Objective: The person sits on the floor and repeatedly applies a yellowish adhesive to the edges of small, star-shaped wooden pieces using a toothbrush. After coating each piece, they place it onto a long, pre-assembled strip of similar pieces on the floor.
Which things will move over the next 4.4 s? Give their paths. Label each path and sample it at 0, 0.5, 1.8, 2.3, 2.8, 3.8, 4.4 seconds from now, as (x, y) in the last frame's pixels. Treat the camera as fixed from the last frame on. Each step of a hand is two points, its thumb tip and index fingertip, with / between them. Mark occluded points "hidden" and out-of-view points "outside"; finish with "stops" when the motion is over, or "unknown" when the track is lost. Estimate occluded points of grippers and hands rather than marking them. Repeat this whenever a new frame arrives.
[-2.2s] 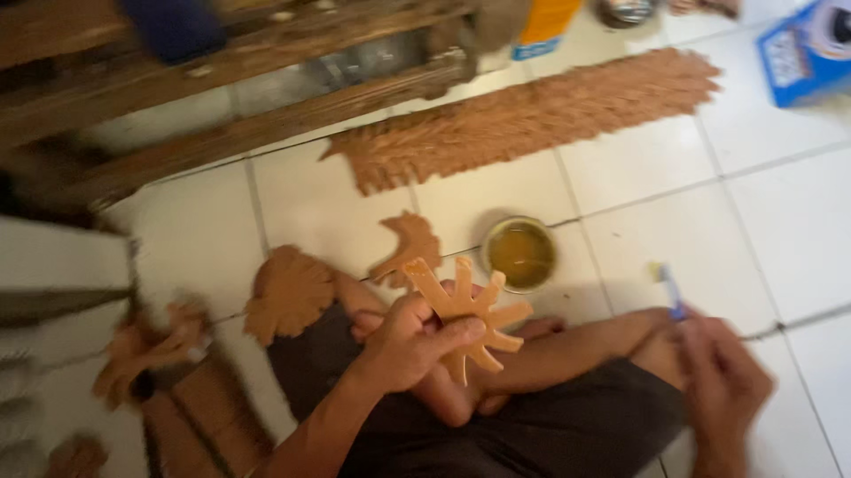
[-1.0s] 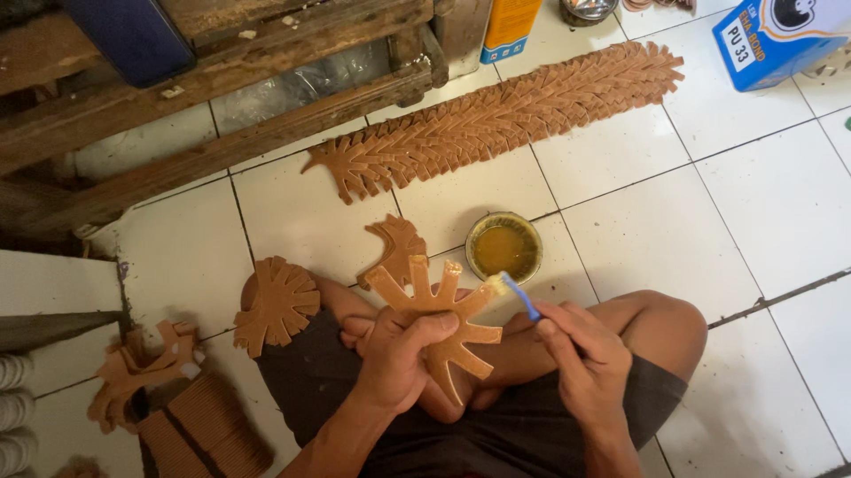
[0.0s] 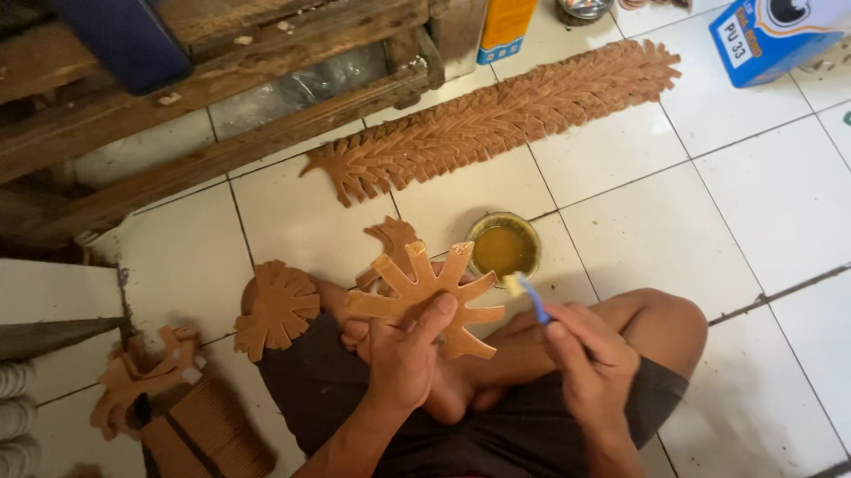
blue toothbrush: (533, 296) (522, 292) (343, 258) (524, 222) (524, 251) (538, 288) (538, 297)
tan star-shaped cutout piece: (427, 300) (426, 298) (145, 357) (176, 337) (268, 294) (424, 275) (425, 280)
left hand: (445, 305)/(451, 283) (439, 299)/(445, 269) (118, 368)/(127, 334) (171, 343)/(161, 300) (268, 301)/(264, 261) (439, 288)/(442, 265) (435, 294)/(437, 271)
right hand: (557, 328)/(549, 309) (543, 319)/(537, 300) (333, 280)/(325, 271) (501, 236)/(493, 239) (538, 263)/(533, 253) (553, 318)/(552, 296) (550, 321)/(547, 299)

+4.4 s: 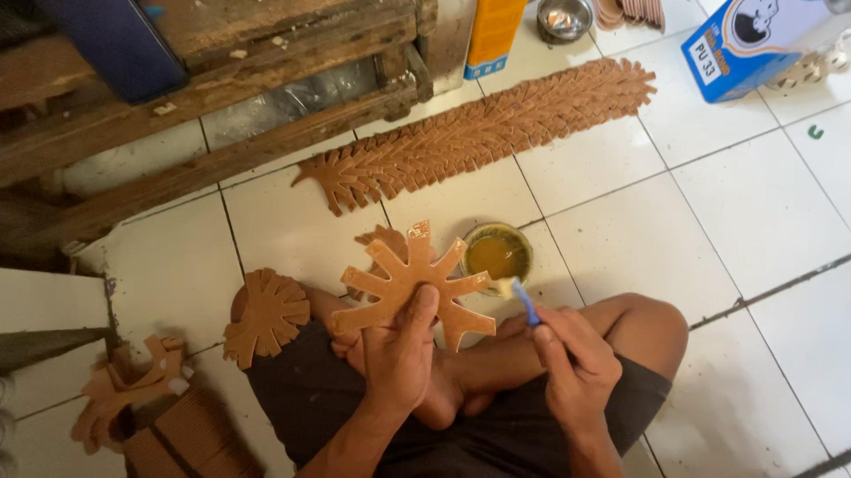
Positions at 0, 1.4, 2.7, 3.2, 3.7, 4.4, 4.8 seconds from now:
blue toothbrush: (525, 300) (510, 296) (565, 264) (565, 261) (560, 260) (554, 260) (534, 258)
tan star-shaped cutout piece: (415, 284) (404, 270) (328, 201) (314, 182) stops
left hand: (425, 298)/(427, 275) (442, 290)/(442, 274) (327, 204)/(333, 212) (312, 186)/(317, 194) (315, 182)/(323, 191) (299, 189)/(303, 197) (379, 230)/(379, 233)
right hand: (537, 323)/(533, 302) (533, 324)/(529, 308) (569, 279)/(561, 272) (570, 278)/(564, 271) (565, 279)/(558, 271) (560, 277)/(553, 270) (544, 277)/(540, 267)

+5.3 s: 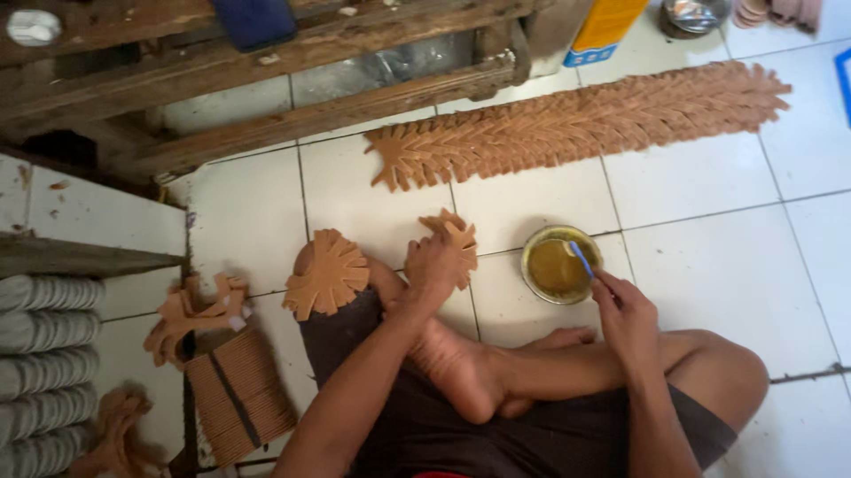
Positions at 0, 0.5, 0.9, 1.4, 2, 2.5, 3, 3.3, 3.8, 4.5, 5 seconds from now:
blue toothbrush: (584, 262) (579, 272) (785, 330) (580, 317) (562, 318) (641, 288) (573, 326) (574, 321) (657, 329) (576, 317) (622, 332)
tan star-shaped cutout piece: (455, 246) (451, 259) (499, 307) (492, 345) (500, 353) (501, 350) (508, 338) (511, 343) (491, 318) (498, 321) (482, 303)
left hand: (452, 250)/(449, 241) (450, 261)/(448, 263) (493, 290)/(499, 283) (498, 326)/(507, 304) (503, 332)/(517, 305) (498, 330)/(506, 312) (512, 339)/(529, 313) (513, 345)/(528, 317) (506, 328)/(517, 299) (517, 339)/(529, 297) (498, 303)/(504, 281)
right hand: (597, 281)/(598, 269) (599, 297)/(594, 283) (780, 355)/(784, 343) (593, 345)/(597, 320) (581, 346)/(581, 324) (651, 322)/(647, 307) (592, 355)/(595, 330) (596, 353)/(594, 330) (664, 360)/(661, 335) (598, 350)/(599, 334) (638, 356)/(625, 337)

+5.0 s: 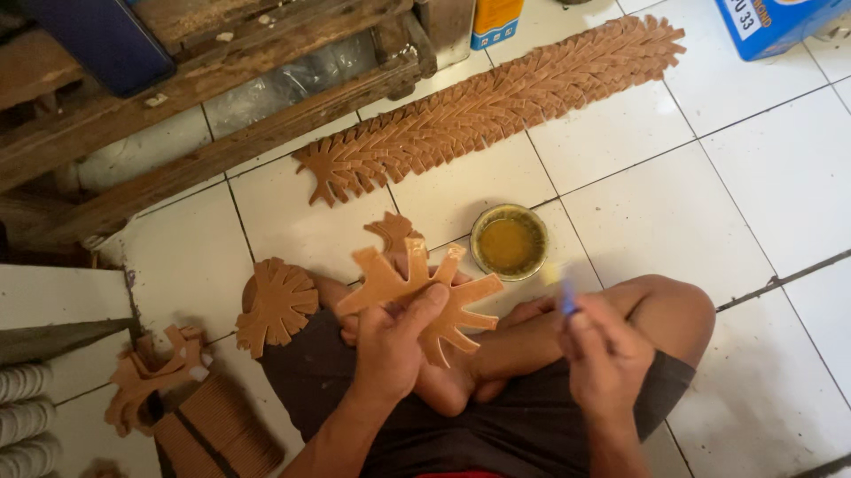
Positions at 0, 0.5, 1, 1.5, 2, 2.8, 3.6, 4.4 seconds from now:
blue toothbrush: (566, 292) (539, 288) (531, 275) (528, 302) (649, 289) (528, 281) (508, 244) (533, 283)
tan star-shaped cutout piece: (419, 296) (420, 300) (427, 301) (425, 303) (402, 286) (415, 302) (386, 287) (413, 283)
left hand: (441, 293)/(444, 269) (433, 289)/(453, 278) (444, 293)/(462, 280) (440, 296)/(453, 279) (403, 271)/(418, 252) (425, 295)/(435, 268) (392, 291)/(398, 262) (444, 288)/(442, 254)
right hand: (584, 312)/(571, 296) (549, 312)/(548, 289) (552, 306)/(551, 286) (553, 319)/(548, 303) (660, 309)/(648, 291) (547, 306)/(544, 287) (519, 256)/(518, 244) (549, 310)/(547, 286)

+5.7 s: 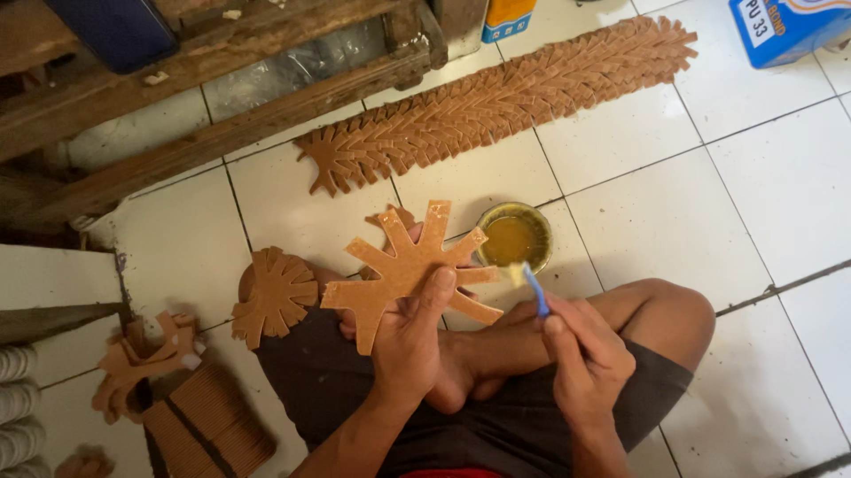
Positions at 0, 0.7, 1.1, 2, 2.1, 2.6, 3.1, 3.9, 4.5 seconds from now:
blue toothbrush: (537, 288) (566, 291) (532, 284) (520, 273) (549, 270) (519, 298) (653, 262) (495, 282) (579, 290)
tan star-shaped cutout piece: (410, 272) (409, 266) (401, 255) (408, 253) (400, 252) (400, 248) (335, 214) (336, 207) (302, 183)
left hand: (446, 275)/(432, 235) (439, 267)/(435, 244) (442, 263)/(451, 253) (445, 259)/(460, 249) (441, 256)/(455, 246) (438, 256)/(456, 246) (358, 225)/(364, 231) (380, 233)/(382, 234) (327, 210)/(340, 212)
right hand: (544, 314)/(541, 291) (539, 314)/(533, 302) (543, 316)/(535, 290) (542, 306)/(539, 289) (552, 301)/(544, 285) (538, 321)/(532, 299) (658, 274)/(639, 261) (516, 304)/(513, 285) (593, 305)/(576, 289)

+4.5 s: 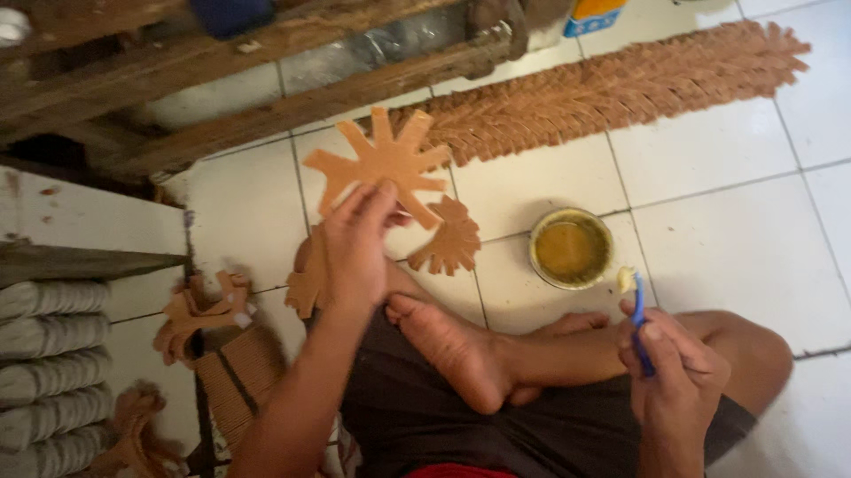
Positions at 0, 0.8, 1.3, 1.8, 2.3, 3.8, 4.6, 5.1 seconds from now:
blue toothbrush: (638, 311) (631, 276) (625, 275) (621, 269) (620, 265) (592, 255) (737, 311) (578, 301)
tan star-shaped cutout piece: (383, 165) (371, 143) stops
tan star-shaped cutout piece: (307, 279) (307, 279) (307, 279) (307, 279) (307, 279) (295, 266) (497, 328) (500, 367)
left hand: (388, 193)/(401, 197) (370, 148)/(373, 156) (371, 152)/(372, 159) (367, 154)/(366, 159) (304, 220)/(299, 207) (301, 285)/(287, 280) (490, 304)/(494, 286) (505, 333)/(526, 305)
right hand: (652, 329)/(634, 309) (637, 295)/(629, 289) (632, 295)/(625, 290) (628, 290)/(621, 281) (625, 281)/(615, 274) (602, 269)/(600, 258) (740, 349)/(739, 323) (600, 334)/(603, 306)

